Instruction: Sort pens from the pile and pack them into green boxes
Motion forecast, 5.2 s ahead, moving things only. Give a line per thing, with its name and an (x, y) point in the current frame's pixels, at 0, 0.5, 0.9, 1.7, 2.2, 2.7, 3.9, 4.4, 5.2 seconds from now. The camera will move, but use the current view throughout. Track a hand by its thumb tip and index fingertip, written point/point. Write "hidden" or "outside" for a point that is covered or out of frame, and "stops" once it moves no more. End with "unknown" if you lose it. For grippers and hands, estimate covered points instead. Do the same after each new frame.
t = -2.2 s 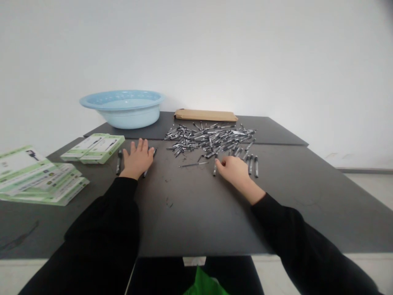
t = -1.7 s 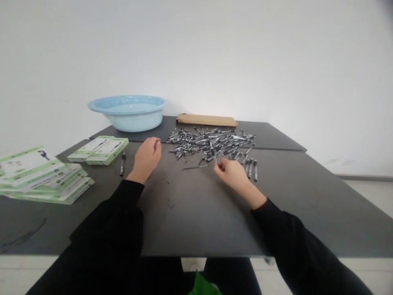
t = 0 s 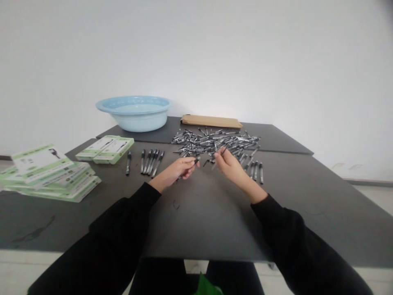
clear pen with black grip: (188, 168) (195, 174) (195, 175) (193, 176) (194, 177) (195, 180) (164, 153) (165, 154) (168, 156)
thin pen refill: (218, 159) (218, 159) (218, 159) (219, 161) (219, 161) (211, 167) hidden hidden hidden
left hand: (197, 163)/(198, 167) (203, 170)/(205, 175) (203, 170)/(205, 176) (202, 171)/(203, 177) (201, 174)/(203, 180) (203, 175)/(204, 180) (169, 143)/(172, 146) (170, 145)/(173, 147) (172, 147)/(174, 150)
right hand: (215, 155)/(217, 160) (220, 150)/(215, 160) (221, 150)/(217, 159) (220, 155)/(216, 163) (220, 155)/(216, 163) (207, 164)/(207, 169) (200, 179)/(201, 182) (202, 182)/(200, 185) (212, 157)/(209, 157)

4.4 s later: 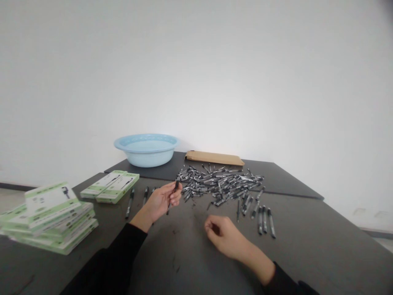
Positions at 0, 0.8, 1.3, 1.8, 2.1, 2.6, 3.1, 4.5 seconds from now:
clear pen with black grip: (173, 197) (174, 199) (173, 199) (174, 200) (177, 203) (199, 217) (199, 217) (204, 215)
small pen tip cone: hidden hidden hidden hidden hidden (220, 191) (214, 200) (218, 199)
left hand: (178, 186)/(181, 189) (180, 188)/(182, 192) (180, 187)/(182, 191) (182, 189)/(184, 193) (185, 192)/(186, 197) (208, 211)/(209, 217) (208, 211)/(209, 216) (208, 211)/(210, 221)
right hand: (209, 232)/(207, 236) (217, 198)/(214, 198) (215, 196)/(214, 199) (215, 198)/(212, 200) (211, 196)/(210, 201) (220, 192)/(218, 193) (215, 196)/(215, 197) (218, 195)/(215, 199)

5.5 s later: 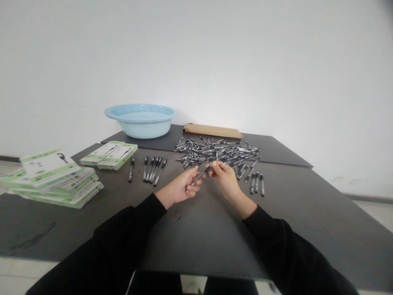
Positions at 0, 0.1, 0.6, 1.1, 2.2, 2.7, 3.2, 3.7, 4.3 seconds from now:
clear pen with black grip: (200, 176) (200, 176) (200, 176) (200, 176) (172, 164) (173, 165) (182, 171) (188, 175) (195, 177)
left hand: (200, 169)/(201, 177) (201, 171)/(202, 177) (202, 173)/(204, 178) (204, 176)/(207, 180) (179, 157)/(181, 159) (182, 158)/(183, 161) (190, 169)/(192, 173) (196, 174)/(197, 179) (199, 178)/(199, 184)
right hand: (212, 162)/(208, 166) (212, 162)/(207, 167) (212, 162)/(208, 166) (213, 162)/(208, 166) (198, 164)/(195, 163) (196, 168)/(196, 169) (213, 163)/(213, 166) (213, 165)/(213, 169) (209, 172)/(211, 175)

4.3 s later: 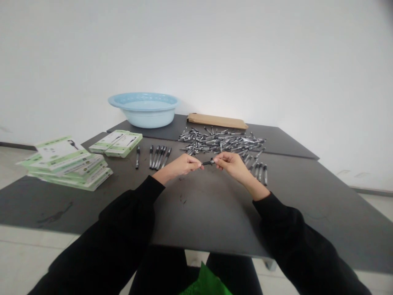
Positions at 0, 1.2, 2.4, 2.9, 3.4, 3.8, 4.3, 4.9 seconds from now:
clear pen with black grip: (199, 165) (170, 165) hidden hidden (170, 161) stops
green and white pen box: (124, 143) (124, 143) hidden hidden (128, 128) (197, 177) (207, 195) (202, 206)
left hand: (203, 166)/(203, 171) (134, 191)/(141, 197) (127, 199)/(133, 207) (126, 199)/(134, 207) (125, 199)/(134, 205) (165, 193)/(168, 185) (216, 195)/(192, 173) (214, 210)/(192, 183)
right hand: (213, 160)/(214, 163) (169, 158)/(169, 165) unknown

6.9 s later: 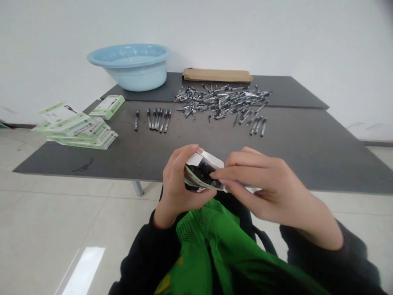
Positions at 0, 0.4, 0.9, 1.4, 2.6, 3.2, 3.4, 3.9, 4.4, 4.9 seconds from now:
green and white pen box: (203, 174) (214, 182) (215, 183) (173, 152) (168, 138) stops
clear pen with black grip: hidden (217, 181) (225, 178) (256, 123) (175, 103) (183, 112) (186, 118) (191, 122) (189, 121) (195, 126)
pen cap with black clip: (209, 119) (209, 119) (209, 119) (209, 119) (208, 118) (209, 106) (217, 106) (213, 112) (210, 106) (207, 105)
left hand: (218, 182)/(198, 149) (219, 190)/(220, 148) (219, 196)/(217, 143) (184, 154)/(177, 123) (180, 105)/(182, 108) (189, 114)/(193, 113) (193, 121)/(198, 121) (196, 117)/(200, 127) (196, 114)/(198, 119) (201, 120)/(202, 123)
right hand: (227, 183)/(212, 189) (227, 189)/(237, 205) (229, 182)/(225, 187) (282, 102)/(280, 106) (212, 114)/(209, 114) (212, 109)/(206, 107) (220, 103)/(214, 105) (214, 115)/(211, 112) (210, 107)/(208, 107) (205, 107)/(205, 104)

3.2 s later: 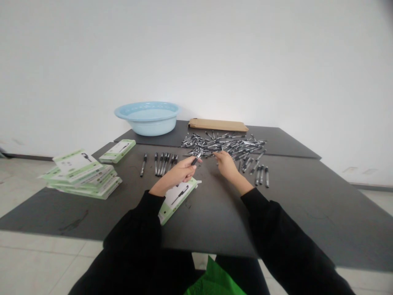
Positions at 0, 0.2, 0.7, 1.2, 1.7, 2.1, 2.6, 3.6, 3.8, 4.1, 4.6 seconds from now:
clear pen with black grip: (193, 164) (197, 170) (201, 173) (199, 173) (205, 179) (205, 179) (206, 180) (206, 179) (207, 180) (206, 179) (206, 184)
pen cap with black clip: (215, 154) (223, 156) (221, 162) (219, 160) (216, 160) (215, 161) (213, 161) (215, 167) (214, 167) (213, 167) (212, 170)
left hand: (199, 167)/(202, 164) (203, 175)/(207, 172) (206, 170)/(209, 178) (206, 168)/(207, 171) (212, 175)/(212, 176) (212, 175)/(212, 176) (213, 176)/(210, 178) (214, 176)/(210, 177) (214, 177)/(212, 178) (212, 175)/(210, 182) (213, 178)/(210, 186)
right hand: (218, 157)/(212, 154) (226, 155)/(220, 155) (222, 166)/(219, 162) (219, 163)/(217, 160) (215, 163)/(215, 159) (214, 165)/(214, 159) (214, 163)/(211, 160) (215, 164)/(214, 160) (216, 164)/(214, 161) (216, 164)/(211, 163) (214, 167)/(210, 165)

